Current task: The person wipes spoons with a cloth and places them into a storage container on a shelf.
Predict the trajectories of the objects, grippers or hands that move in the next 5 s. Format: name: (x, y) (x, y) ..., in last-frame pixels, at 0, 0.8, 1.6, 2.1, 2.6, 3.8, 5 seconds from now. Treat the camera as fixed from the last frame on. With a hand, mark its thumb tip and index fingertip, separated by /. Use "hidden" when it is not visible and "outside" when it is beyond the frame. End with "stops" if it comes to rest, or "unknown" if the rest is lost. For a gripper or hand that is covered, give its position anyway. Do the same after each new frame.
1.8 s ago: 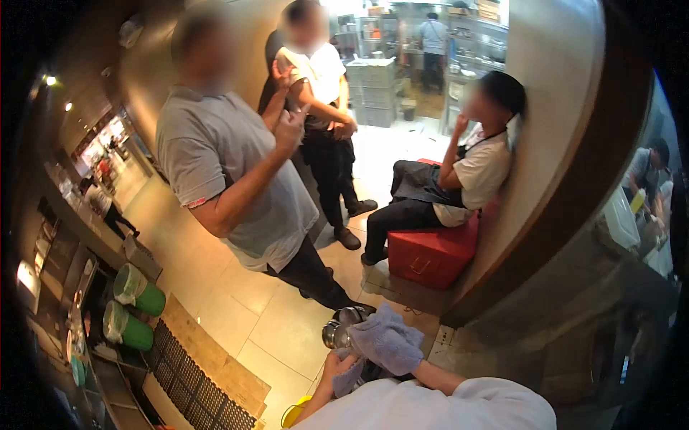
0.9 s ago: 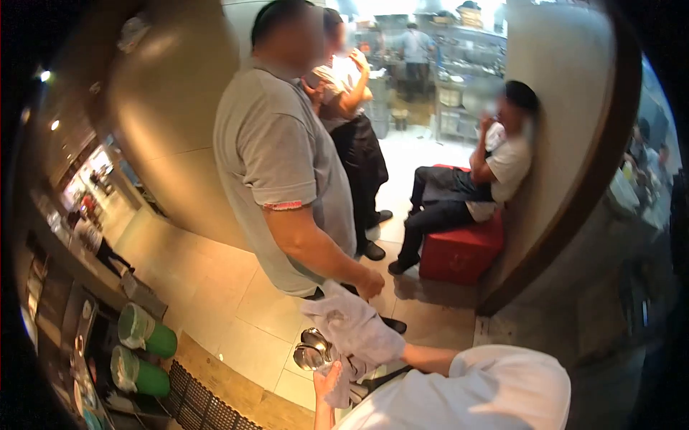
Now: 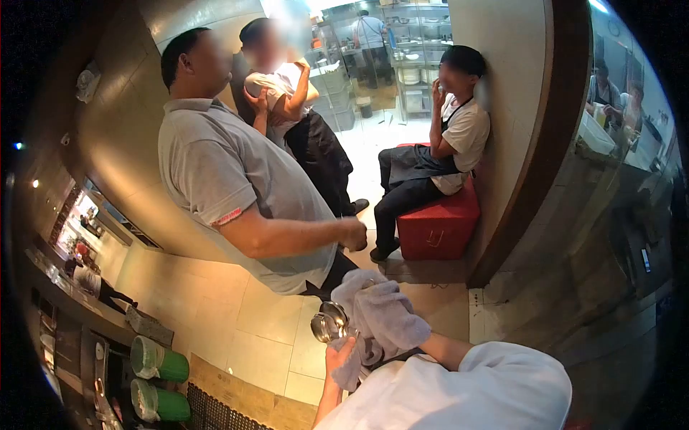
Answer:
blue-grey cloth: (379, 319) (402, 325) (435, 306) (414, 325) (350, 305) (247, 220) (200, 280)
bunch of metal spoons: (331, 326) (352, 323) (344, 329) (357, 329) (311, 332) (219, 243) (221, 261)
metal spoon: hidden hidden (379, 298) hidden hidden (224, 206) (187, 259)
left hand: (354, 333)/(355, 344) (372, 335)/(374, 342) (364, 339)/(367, 346) (376, 342)/(377, 346) (327, 340)/(331, 341) (228, 250)/(227, 255) (215, 270)/(217, 271)
right hand: (372, 314)/(369, 300) (402, 304)/(400, 293) (435, 274)/(427, 268) (403, 309)/(395, 307) (316, 292)/(311, 292) (240, 195)/(241, 192) (190, 263)/(195, 259)

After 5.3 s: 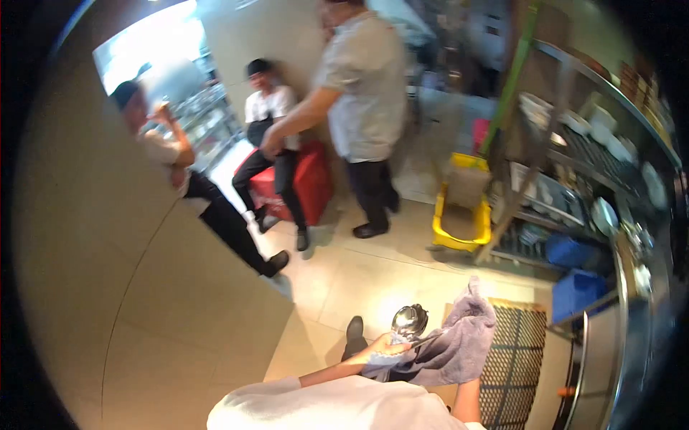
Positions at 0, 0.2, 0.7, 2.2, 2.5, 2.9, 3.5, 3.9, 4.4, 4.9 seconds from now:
blue-grey cloth: (454, 346) (504, 359) (515, 292) (577, 226) (573, 232) (590, 225) (584, 253) (585, 278) (590, 250) (595, 238)
bunch of metal spoons: (408, 325) (461, 338) (494, 275) (577, 208) (577, 208) (571, 217) (564, 247) (564, 279) (580, 249) (577, 240)
metal spoon: (424, 339) (465, 314) (534, 258) hidden hidden hidden hidden hidden hidden hidden
left hand: (412, 340)/(406, 348) (461, 358)/(460, 358) (495, 289)/(495, 288) (584, 217)/(584, 222) (584, 216)/(584, 222) (578, 226)/(578, 229) (574, 255)/(572, 260) (575, 282)/(572, 284) (589, 255)/(586, 258) (586, 245)/(581, 250)
right hand: (482, 297)/(478, 285) (527, 327)/(530, 322) (508, 260)/(510, 262) (567, 208)/(566, 209) (562, 213)/(560, 214) (586, 209)/(583, 205) (584, 249)/(582, 245) (583, 274)/(582, 270) (584, 244)/(582, 241) (594, 224)/(591, 221)

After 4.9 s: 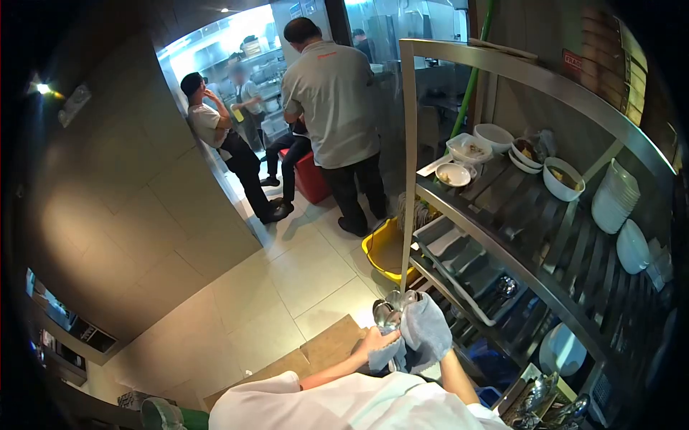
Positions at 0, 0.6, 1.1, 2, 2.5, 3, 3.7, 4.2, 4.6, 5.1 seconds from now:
blue-grey cloth: (420, 333) (423, 313) (437, 327) (457, 333) (441, 325) (450, 321) (445, 335) (456, 331) (439, 321) (449, 323)
bunch of metal spoons: (391, 312) (390, 294) (420, 296) (429, 296) (427, 291) (428, 295) (437, 302) (428, 295) (421, 293) (421, 295)
metal spoon: hidden hidden hidden hidden (449, 288) (456, 296) (466, 307) hidden hidden hidden
metal spoon: hidden hidden hidden hidden hidden hidden hidden hidden (454, 285) (433, 311)
left hand: (399, 329)/(396, 331) (401, 311)/(399, 317) (426, 317)/(422, 325) (430, 312)/(426, 320) (434, 308)/(429, 316) (431, 314)/(426, 321) (437, 322)/(431, 330) (430, 312)/(429, 319) (430, 309)/(426, 317) (428, 314)/(425, 323)
right hand: (414, 308)/(418, 303) (427, 279)/(432, 267) (436, 310)/(442, 303) (470, 315)/(481, 315) (436, 312)/(439, 304) (464, 289)/(463, 287) (445, 327)/(449, 322) (469, 306)/(477, 306) (437, 304)/(440, 296) (455, 296)/(457, 292)

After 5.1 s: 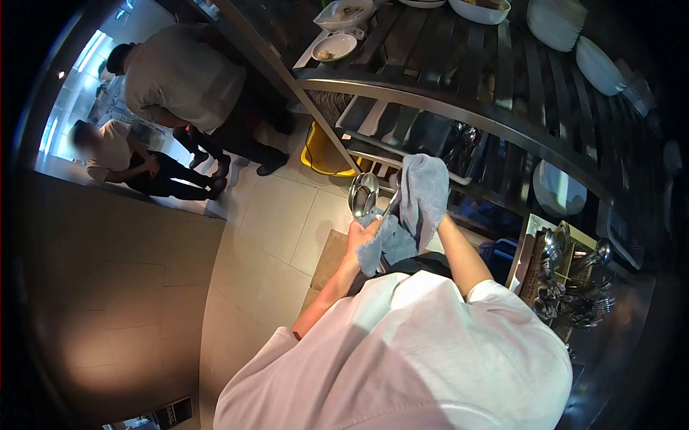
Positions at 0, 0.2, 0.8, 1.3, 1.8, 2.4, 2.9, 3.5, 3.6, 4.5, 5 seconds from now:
blue-grey cloth: (413, 211) (404, 224) (399, 233) (421, 216) (398, 234) (394, 226) (389, 224) (405, 210) (397, 224) (419, 221) (412, 227)
bunch of metal spoons: (364, 197) (365, 198) (363, 207) (361, 210) (370, 210) (357, 212) (347, 204) (358, 194) (361, 191) (348, 209) (367, 200)
metal spoon: (391, 203) (410, 173) (404, 185) hidden hidden hidden hidden hidden hidden hidden hidden
metal spoon: hidden hidden hidden hidden hidden hidden hidden (381, 206) (397, 172) (455, 171) hidden
left hand: (383, 213)/(385, 225) (385, 214)/(387, 225) (380, 223)/(383, 233) (372, 220)/(375, 223) (375, 217)/(381, 226) (370, 226)/(372, 231) (365, 223)/(363, 221) (378, 213)/(381, 219) (378, 211)/(383, 217) (361, 225)/(366, 230) (379, 217)/(383, 225)
right hand: (407, 176)/(406, 170) (397, 209)/(395, 198) (392, 218)/(393, 213) (433, 176)/(440, 174) (381, 222)/(386, 219) (373, 216)/(378, 202) (370, 202)/(370, 202) (394, 174)/(391, 173) (389, 174)/(386, 185) (424, 191)/(431, 190) (409, 211)/(414, 205)

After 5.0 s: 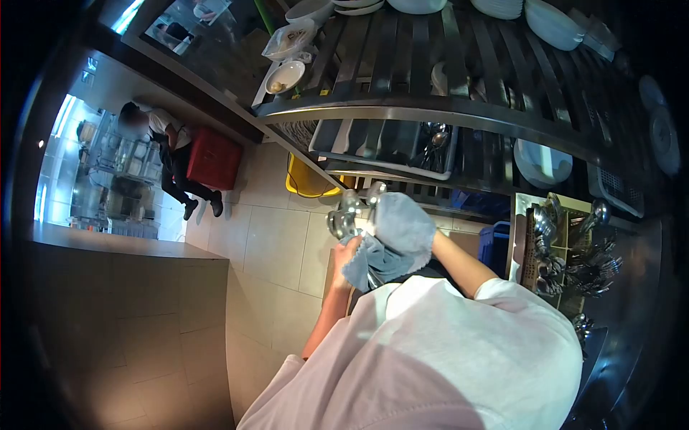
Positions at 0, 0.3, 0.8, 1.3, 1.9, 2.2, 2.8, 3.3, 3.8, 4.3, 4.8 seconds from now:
blue-grey cloth: (395, 236) (392, 222) (400, 221) (402, 221) (404, 212) (397, 215) (410, 211) (388, 229) (377, 218) (388, 222) (386, 226)
bunch of metal spoons: (346, 219) (352, 214) (358, 213) (356, 213) (362, 200) (356, 200) (343, 206) (348, 196) (343, 217) (352, 215) (355, 217)
left hand: (362, 234)/(367, 240) (369, 231)/(373, 239) (371, 230)/(376, 238) (371, 225)/(375, 227) (377, 218)/(381, 219) (373, 217)/(380, 218) (360, 222)/(366, 221) (366, 215)/(369, 218) (363, 231)/(363, 227) (372, 239)/(369, 230) (373, 239)/(370, 231)
right hand: (388, 222)/(392, 214) (385, 196)/(387, 192) (390, 188)/(389, 182) (401, 184)/(409, 184) (417, 154)/(421, 152) (420, 151)/(423, 152) (424, 155)/(426, 155) (376, 213)/(373, 199) (361, 201)/(359, 193) (369, 180)/(371, 186) (377, 203)/(375, 212)

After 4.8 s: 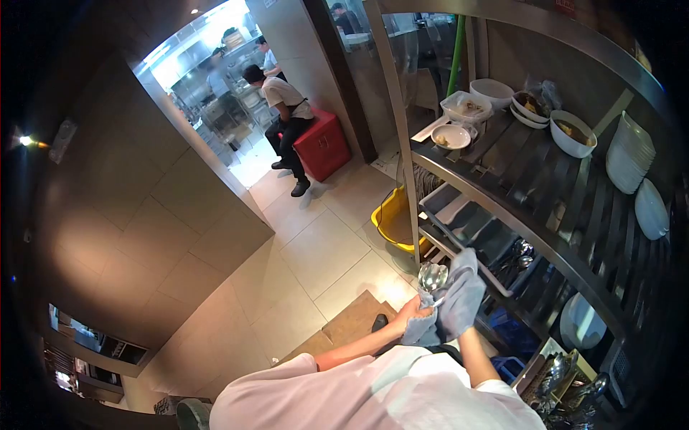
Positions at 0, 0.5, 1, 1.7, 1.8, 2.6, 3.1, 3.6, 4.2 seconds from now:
blue-grey cloth: (452, 301) (462, 306) (458, 315) (430, 305) (434, 300) (451, 304) (455, 310) (468, 310) (457, 307)
bunch of metal spoons: (433, 278) (426, 277) (429, 275) (409, 272) (407, 270) (436, 270) (449, 274) (444, 267) (443, 262)
metal spoon: hidden hidden hidden (435, 270) (443, 262) (469, 268) (480, 275) hidden hidden
left hand: (435, 305)/(435, 297) (425, 294)/(426, 300) (426, 290)/(429, 294) (413, 292)/(410, 291) (413, 292)/(411, 291) (438, 296)/(435, 292) (449, 296)/(448, 293) (441, 288)/(440, 292) (443, 286)/(441, 286)
right hand: (460, 279)/(452, 286) (491, 262)/(492, 269) (465, 292)/(470, 290) (429, 279)/(433, 283) (431, 282)/(434, 283) (452, 283)/(457, 280) (458, 300)/(463, 297) (488, 287)/(492, 281) (459, 286)/(462, 282)

